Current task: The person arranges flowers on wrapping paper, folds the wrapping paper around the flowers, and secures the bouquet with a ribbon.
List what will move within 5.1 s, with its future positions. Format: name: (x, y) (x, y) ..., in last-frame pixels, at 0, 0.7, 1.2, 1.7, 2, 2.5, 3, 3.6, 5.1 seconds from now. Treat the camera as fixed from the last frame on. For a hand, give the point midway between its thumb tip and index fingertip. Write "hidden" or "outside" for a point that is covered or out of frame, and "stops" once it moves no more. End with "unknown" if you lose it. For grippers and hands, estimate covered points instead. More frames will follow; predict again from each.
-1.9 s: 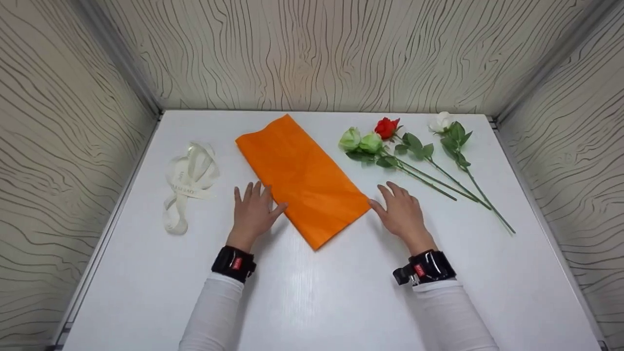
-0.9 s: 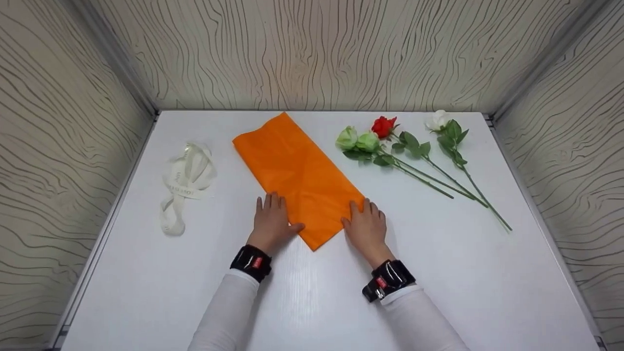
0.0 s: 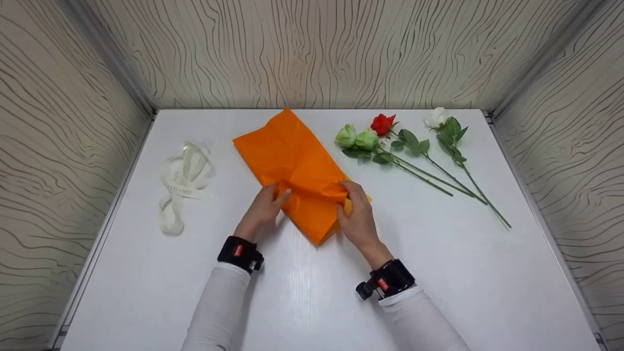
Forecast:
orange and yellow wrapping paper: (300, 176) (295, 176) (284, 177) (289, 194) (297, 195) (306, 188) (306, 190) stops
left hand: (293, 196) (277, 176) (232, 193) (270, 216) (281, 229) (288, 221) (287, 223) (282, 223) (282, 223)
right hand: (346, 202) (312, 233) (341, 225) (357, 222) (365, 219) (373, 212) (374, 215) (379, 216) (446, 202)

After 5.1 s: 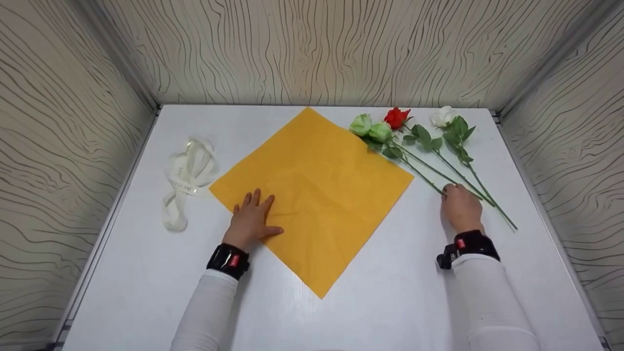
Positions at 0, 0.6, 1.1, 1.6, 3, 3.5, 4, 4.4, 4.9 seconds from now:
pale green rose with leaves: (393, 152) (396, 106) (336, 132) (311, 143) (302, 146) stops
right hand: (451, 203) (419, 192) (347, 205) (323, 206) (315, 200) (397, 188) (452, 194) (464, 207) (460, 212)

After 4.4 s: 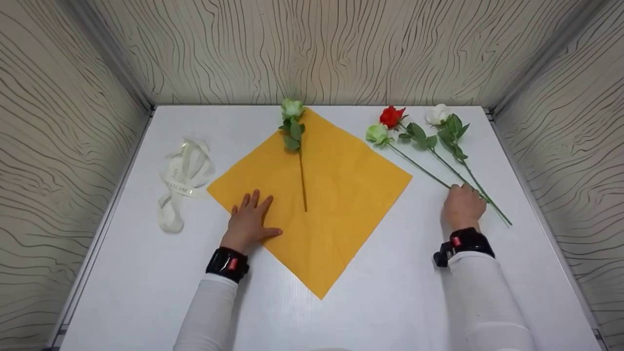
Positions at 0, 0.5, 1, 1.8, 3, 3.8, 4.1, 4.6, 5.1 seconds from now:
pale green rose with bare stem: (414, 164) (413, 167) (401, 158) (329, 145) (313, 152) stops
right hand: (459, 204) (456, 209) (429, 201) (341, 193) (322, 196) (348, 188) (405, 182) (464, 191) (469, 201)

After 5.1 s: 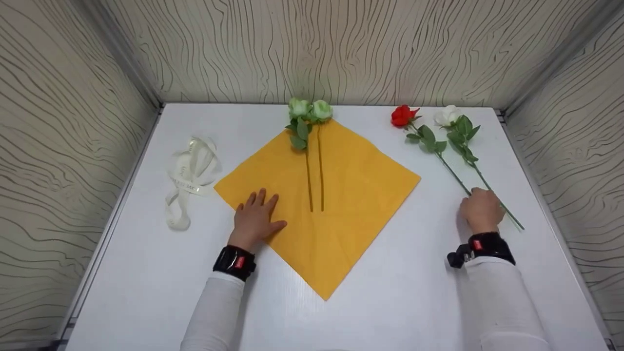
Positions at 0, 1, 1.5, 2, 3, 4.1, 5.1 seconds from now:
red rose: (435, 149) (432, 151) (431, 133) (371, 119) (316, 140) stops
right hand: (478, 204) (473, 213) (451, 199) (377, 191) (327, 200) (324, 203) (464, 194)

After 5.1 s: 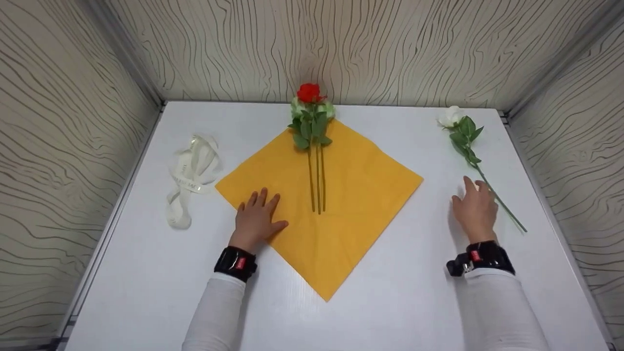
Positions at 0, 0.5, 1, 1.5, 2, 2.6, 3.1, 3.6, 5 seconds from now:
white rose: (475, 164) (475, 163) (469, 164) (465, 163) (456, 147) (416, 134) (365, 133) (343, 139) (328, 145)
right hand: (467, 195) (502, 214) (498, 225) (488, 225) (469, 214) (424, 200) (379, 198) (356, 199) (334, 197)

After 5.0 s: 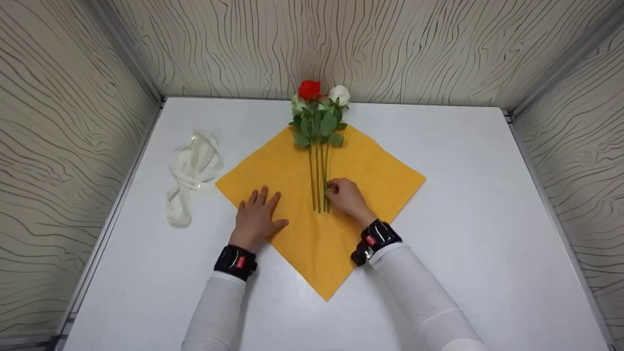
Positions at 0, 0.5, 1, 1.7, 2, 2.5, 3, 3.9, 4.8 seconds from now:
right hand: (335, 196) (335, 197) (375, 194) (396, 202) (383, 221) (372, 249) (372, 234) (382, 222) (387, 215)

